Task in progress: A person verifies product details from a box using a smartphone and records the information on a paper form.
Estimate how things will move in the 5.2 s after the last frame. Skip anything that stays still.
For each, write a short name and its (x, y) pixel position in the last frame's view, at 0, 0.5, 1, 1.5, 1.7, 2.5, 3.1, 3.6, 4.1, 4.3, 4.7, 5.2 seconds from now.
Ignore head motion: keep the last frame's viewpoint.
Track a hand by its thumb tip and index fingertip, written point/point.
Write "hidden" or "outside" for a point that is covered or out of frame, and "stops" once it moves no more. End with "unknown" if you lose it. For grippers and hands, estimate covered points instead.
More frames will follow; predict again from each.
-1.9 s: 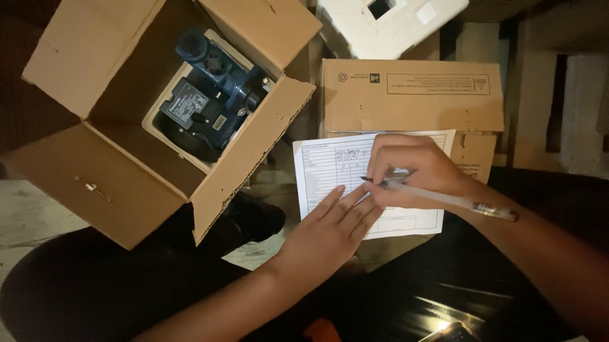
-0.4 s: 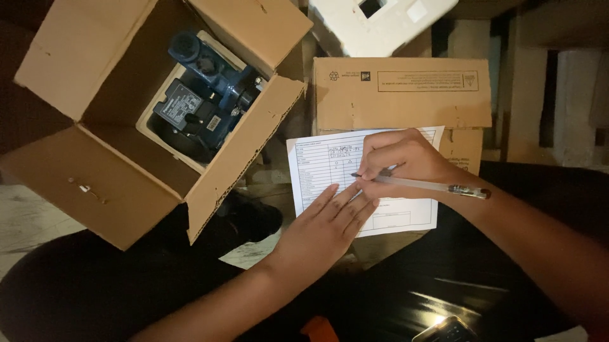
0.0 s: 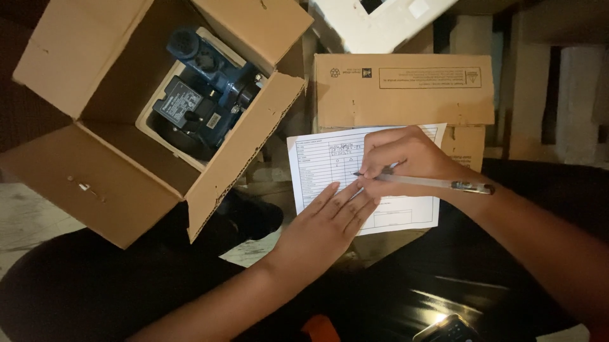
white printed paper form: (366, 181) (348, 182) (341, 180) (341, 179) (341, 180) (342, 179) (341, 179) (342, 180) (341, 181) (342, 180) (369, 179) (371, 175)
clear plastic pen: (424, 181) (448, 181) (420, 185) (420, 181) (420, 180) (421, 181) (424, 182) (426, 183) (425, 184) (433, 178) (437, 186) (432, 193)
left hand: (351, 226)/(375, 200) (339, 222)/(358, 196) (336, 225)/(350, 196) (337, 225)/(351, 196) (338, 224)/(351, 196) (336, 223)/(350, 196) (336, 224)/(351, 195) (336, 223)/(351, 195) (335, 223)/(350, 195) (336, 226)/(352, 196) (356, 230)/(375, 197) (355, 232)/(374, 203)
right hand: (357, 183)/(371, 182) (370, 174)/(391, 174) (353, 181)/(366, 179) (353, 178)/(367, 178) (353, 177)/(367, 178) (354, 178)/(367, 179) (356, 177)/(370, 178) (356, 179)/(370, 178) (356, 179)/(375, 179) (362, 176)/(376, 178) (360, 178)/(376, 178) (362, 178)/(369, 179)

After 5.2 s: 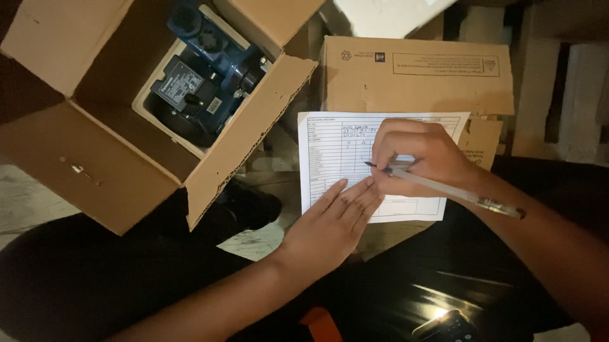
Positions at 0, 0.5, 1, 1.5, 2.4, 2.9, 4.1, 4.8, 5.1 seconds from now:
white printed paper form: (378, 168) (377, 169) (376, 169) (375, 168) (344, 160) (340, 154) (339, 155) (345, 163) (347, 166)
clear plastic pen: (444, 188) (443, 197) (437, 186) (436, 186) (476, 177) (462, 168) (469, 160) (437, 191) (430, 193)
left hand: (359, 226)/(380, 197) (358, 225)/(380, 196) (358, 224)/(380, 197) (358, 223)/(380, 195) (344, 226)/(353, 185) (314, 197)/(320, 138) (352, 211)/(369, 178) (350, 216)/(371, 189) (352, 218)/(372, 191)
right hand: (371, 171)/(380, 172) (369, 180)/(382, 177) (366, 179)/(379, 175) (371, 178)/(379, 175) (386, 166)/(405, 167) (380, 163)/(393, 167) (383, 154)/(398, 157) (364, 172)/(372, 170) (361, 172)/(366, 174)

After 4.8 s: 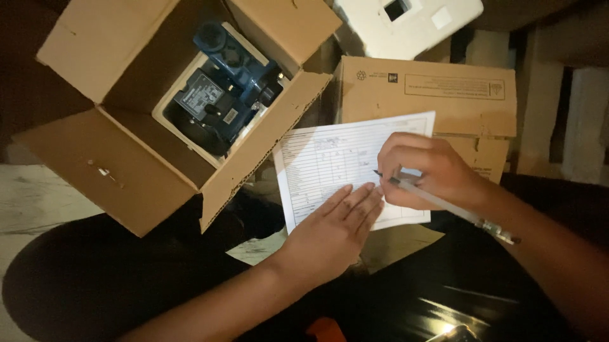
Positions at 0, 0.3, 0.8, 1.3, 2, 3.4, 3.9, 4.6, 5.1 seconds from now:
clear plastic pen: (447, 206) (441, 208) (443, 201) (439, 196) (438, 190) stops

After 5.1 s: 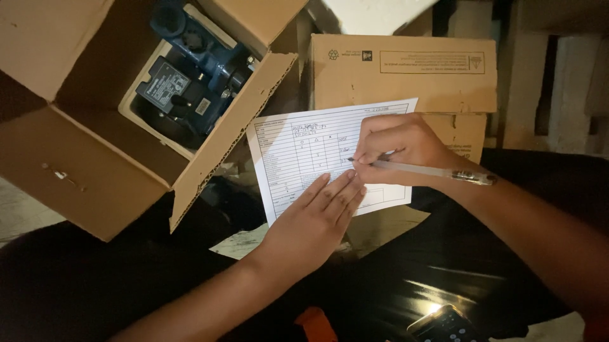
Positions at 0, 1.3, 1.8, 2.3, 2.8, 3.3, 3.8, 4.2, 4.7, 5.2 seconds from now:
clear plastic pen: (422, 169) (426, 168) (430, 172) (446, 162) (437, 185) (426, 171) stops
right hand: (351, 166)/(364, 169) (355, 165)/(372, 168) (356, 167)/(374, 167) (366, 161)/(384, 162) (365, 165)/(372, 166) (356, 165)/(367, 165) stops

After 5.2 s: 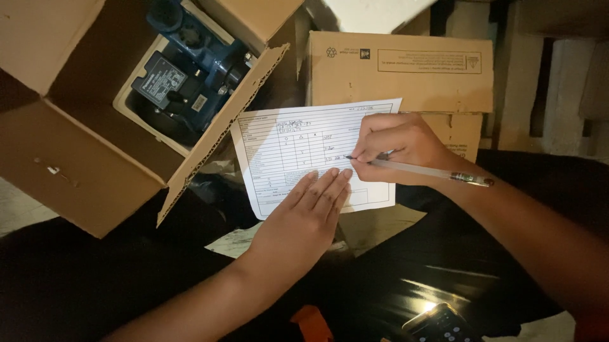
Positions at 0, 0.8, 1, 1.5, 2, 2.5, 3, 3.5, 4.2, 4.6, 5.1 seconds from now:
clear plastic pen: (421, 169) (423, 168) (422, 169) (424, 170) (422, 169) (424, 167) (434, 170) (432, 171) (426, 175) (423, 169) (427, 166)
left hand: (327, 209)/(347, 185) (326, 209)/(347, 184) (326, 210)/(346, 185) (326, 210)/(346, 185) (327, 209)/(346, 184) (325, 210)/(347, 185) (325, 209)/(347, 185) (337, 214)/(360, 181) (333, 210)/(356, 181) stops
right hand: (349, 163)/(362, 165) (352, 163)/(363, 164) (351, 162)/(363, 163) (352, 159)/(365, 163) (350, 163)/(365, 167) (352, 161)/(365, 163) (358, 160)/(374, 161) (356, 158)/(372, 162) (352, 166)/(368, 165) stops

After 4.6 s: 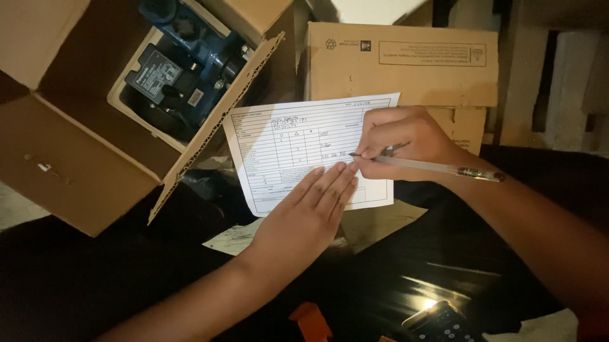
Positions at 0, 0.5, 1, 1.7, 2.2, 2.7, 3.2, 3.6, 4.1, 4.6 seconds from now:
clear plastic pen: (426, 165) (430, 162) (433, 163) (434, 162) (434, 162) (437, 162) (438, 163) (442, 163) stops
right hand: (353, 161)/(366, 163) (355, 160)/(367, 160) (358, 159)/(370, 160) (357, 158)/(373, 160) (358, 157)/(374, 160) (361, 155)/(376, 158) (361, 157)/(379, 159) (364, 158)/(380, 160) (372, 152)/(380, 155) (374, 151)/(381, 154)

